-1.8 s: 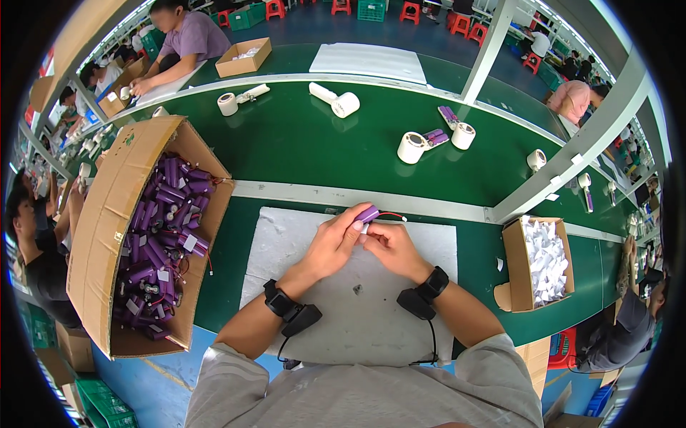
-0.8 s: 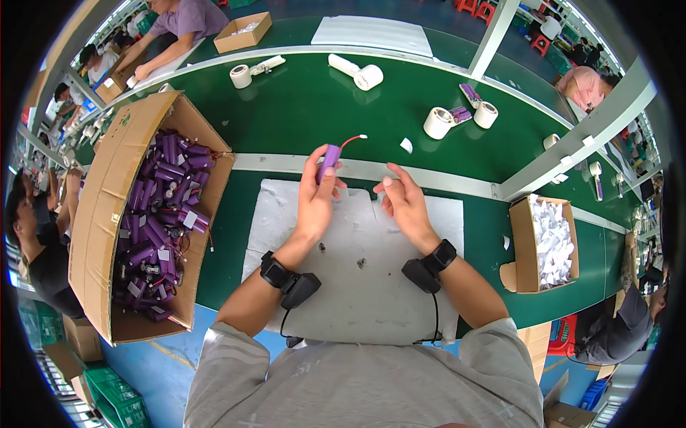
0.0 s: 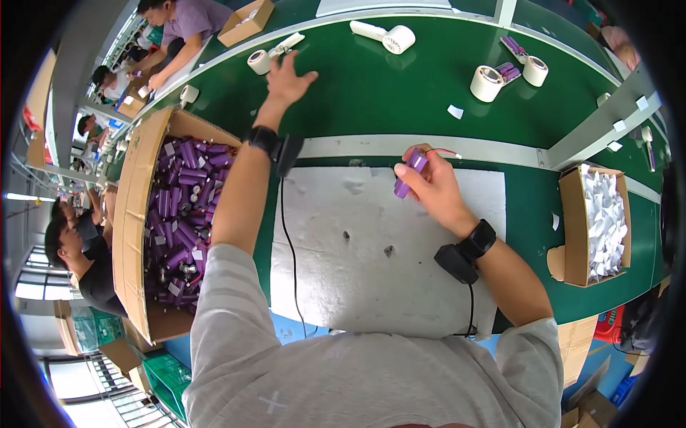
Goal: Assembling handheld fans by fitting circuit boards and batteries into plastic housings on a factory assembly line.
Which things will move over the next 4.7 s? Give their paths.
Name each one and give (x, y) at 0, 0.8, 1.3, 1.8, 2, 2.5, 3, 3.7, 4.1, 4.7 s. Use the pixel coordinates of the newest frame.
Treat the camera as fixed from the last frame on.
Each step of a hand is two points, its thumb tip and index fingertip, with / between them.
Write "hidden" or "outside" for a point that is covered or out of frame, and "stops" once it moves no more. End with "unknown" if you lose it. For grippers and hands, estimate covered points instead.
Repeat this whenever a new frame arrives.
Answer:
purple battery pack: (411, 173) (439, 169) (449, 214) (439, 242) (444, 247) (443, 252) (450, 251) (453, 266) (462, 251) (459, 248)
white handheld fan housing: (271, 55) (386, 142) (428, 208) (428, 210) (430, 213) stops
small green circuit board: hidden (361, 162) (408, 222) (410, 231) (410, 233) (412, 220) (414, 226) stops
left hand: (316, 75)/(296, 51) (358, 121)/(369, 83) (413, 225)/(412, 206) (413, 240)/(418, 225) (412, 242)/(420, 226) (396, 239)/(410, 238) (405, 245)/(417, 233) (415, 254)/(420, 235) (414, 252)/(417, 234) (405, 245)/(419, 218)
right hand: (399, 165)/(407, 160) (427, 144)/(425, 157) (431, 220)/(443, 207) (427, 232)/(427, 224) (428, 238)/(428, 228) (430, 245)/(428, 236) (424, 246)/(432, 232) (430, 268)/(444, 264) (431, 254)/(435, 246) (431, 244)/(431, 235)

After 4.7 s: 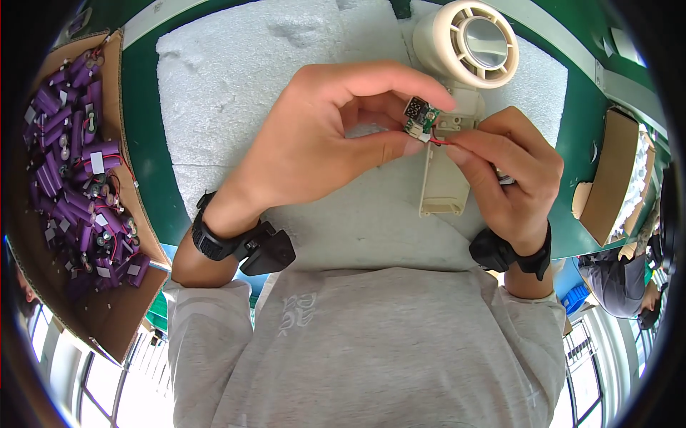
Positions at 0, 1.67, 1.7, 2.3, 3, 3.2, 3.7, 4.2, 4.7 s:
purple battery pack: (504, 175) (499, 168) (499, 167) (498, 157) (501, 158) (508, 162) (505, 160) (497, 162) (486, 159)
white handheld fan housing: (459, 103) (459, 103) (459, 103) (459, 103) (459, 103) (451, 103) (450, 105) (448, 106) (445, 112)
small green circuit board: (421, 118) (447, 117) (447, 117) (456, 113) (450, 114) (455, 116) (451, 124) (446, 124) (440, 125)
left hand: (404, 148)/(440, 104) (400, 131)/(443, 93) (400, 129)/(444, 92) (402, 124)/(440, 103) (414, 132)/(450, 99) (413, 130)/(448, 91) (416, 141)/(452, 100) (416, 141)/(449, 100) (410, 133)/(456, 120)
right hand: (451, 149)/(456, 137) (442, 136)/(468, 105) (442, 136)/(468, 105) (442, 129)/(465, 91) (445, 129)/(463, 101) (458, 124)/(474, 102) (460, 132)/(466, 109) (456, 133)/(462, 113) (448, 138)/(470, 124)

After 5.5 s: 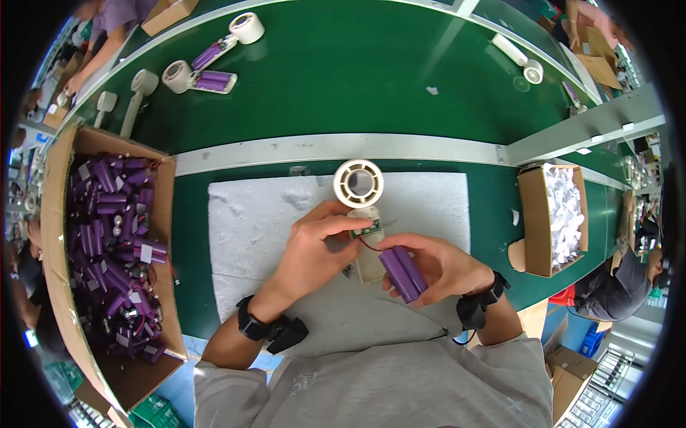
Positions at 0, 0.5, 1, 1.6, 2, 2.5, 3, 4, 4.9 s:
purple battery pack: (403, 273) (406, 277) (377, 267) (374, 263) (374, 260) (375, 260) (376, 256) (378, 250) (467, 87)
white handheld fan housing: (363, 216) (368, 217) (365, 218) (365, 216) (366, 216) (367, 215) (370, 212) (371, 208) (464, 65)
left hand: (355, 245)/(371, 220) (364, 247)/(376, 223) (358, 246)/(373, 225) (356, 241)/(374, 223) (361, 244)/(374, 221) (361, 258)/(373, 221) (366, 258)/(375, 222) (368, 249)/(377, 215) (317, 165)/(300, 135)
right hand: (414, 314)/(377, 245) (418, 316)/(390, 245) (392, 292)/(375, 250) (392, 291)/(376, 259) (390, 284)/(379, 260) (388, 279)/(395, 267) (384, 279)/(393, 263) (382, 271)/(379, 235) (387, 192)/(385, 179)

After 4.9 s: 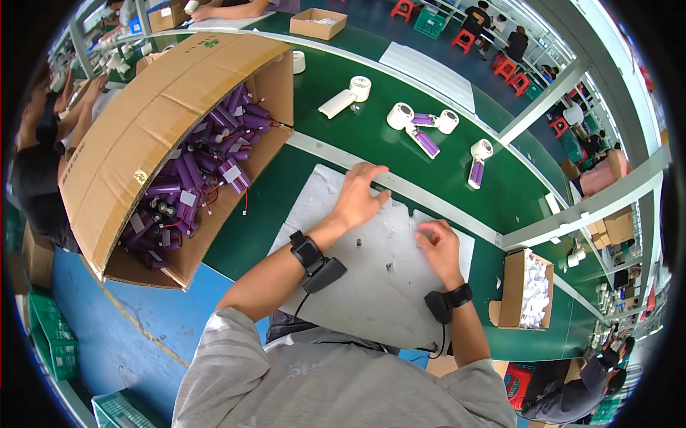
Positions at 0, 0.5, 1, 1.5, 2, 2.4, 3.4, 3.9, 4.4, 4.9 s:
white handheld fan housing: (347, 96) (359, 100) (415, 178) (414, 235) (412, 232) (420, 238) stops
purple battery pack: (234, 175) (234, 175) (234, 175) (234, 175) (233, 173) (333, 185) (426, 257) (426, 259) (422, 262) (420, 263)
small green circuit board: hidden hidden (380, 171) (390, 235) (387, 232) (390, 238) (397, 245) (397, 248) stops
left hand: (387, 195)/(387, 171) (337, 124)/(329, 103) (390, 199)/(396, 199) (290, 189)/(281, 162) (237, 180)/(228, 151) (333, 208)/(322, 188) (403, 263)/(402, 245) (402, 266)/(403, 248) (394, 252)/(407, 248) (400, 259)/(408, 257)
right hand: (419, 235)/(422, 226) (415, 229)/(416, 227) (418, 227)/(426, 209) (405, 240)/(425, 206) (404, 244)/(425, 209) (420, 241)/(427, 223) (405, 253)/(411, 246) (407, 256)/(410, 249) (404, 260)/(409, 254) (405, 262)/(408, 255)

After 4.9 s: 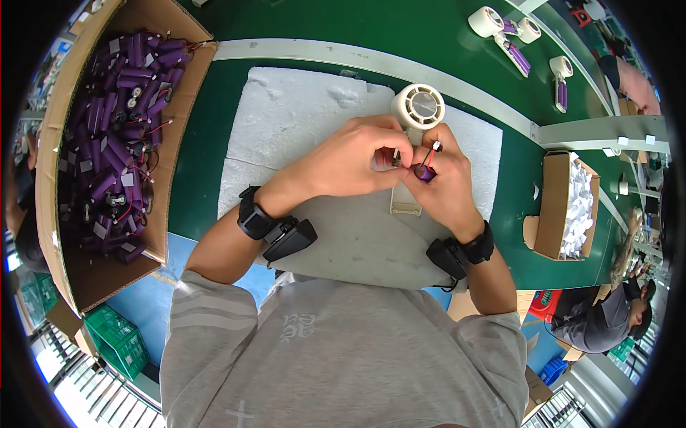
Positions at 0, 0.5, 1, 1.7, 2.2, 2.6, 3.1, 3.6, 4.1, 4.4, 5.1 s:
purple battery pack: (423, 172) (428, 173) (426, 177) (433, 176) (439, 175) (437, 176) (436, 175) (435, 176) (431, 180) (431, 170) (434, 166)
small green circuit board: (394, 157) (388, 146) (389, 143) (389, 140) (394, 135) (393, 135) (393, 137) (394, 139) (403, 142) (410, 143) (415, 144)
left hand: (394, 167)/(405, 164) (391, 166)/(398, 156) (403, 142)/(387, 152) (390, 160)/(407, 141) (386, 153)/(400, 130) (386, 155)/(394, 133) (384, 155)/(393, 135) (386, 157)/(399, 134) (390, 156)/(412, 133) (391, 153)/(417, 133) (393, 150)/(407, 138)
right hand: (404, 169)/(407, 160) (415, 169)/(416, 159) (410, 168)/(410, 154) (406, 162)/(405, 151) (409, 157)/(409, 150) (407, 159)/(407, 151) (405, 158)/(407, 151) (407, 157)/(411, 154) (406, 161)/(409, 157) (413, 154)/(423, 138) (410, 153)/(421, 131)

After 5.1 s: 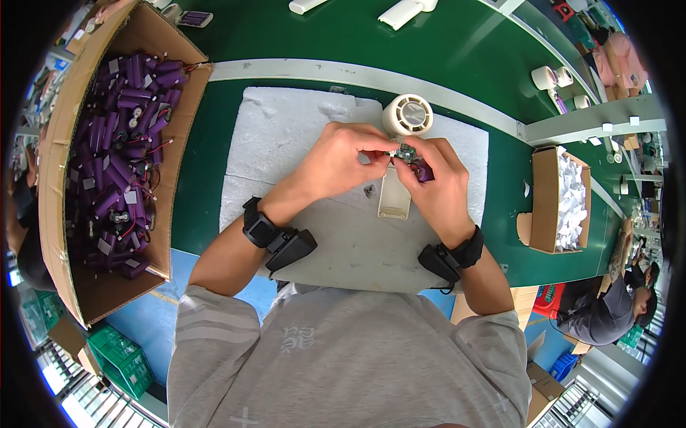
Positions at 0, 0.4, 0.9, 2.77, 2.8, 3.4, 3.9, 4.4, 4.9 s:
white handheld fan housing: (401, 151) (401, 151) (403, 152) (404, 151) (404, 153) (405, 152) (390, 141) stops
small green circuit board: (404, 153) (405, 154) (402, 159) (401, 158) (401, 159) (402, 164) (389, 148) (381, 142) (378, 140)
left hand: (383, 160)/(396, 147) (383, 163)/(398, 148) (386, 167)/(403, 150) (388, 161)/(401, 146) (387, 161)/(401, 145) (383, 158)/(408, 156) (373, 154)/(399, 140) (365, 151)/(385, 136) (363, 148)/(382, 133)
right hand: (400, 162)/(409, 139) (400, 162)/(409, 142) (407, 170)/(412, 156) (409, 164)/(411, 147) (409, 164)/(411, 147) (408, 165)/(420, 153) (408, 187)/(419, 160) unknown

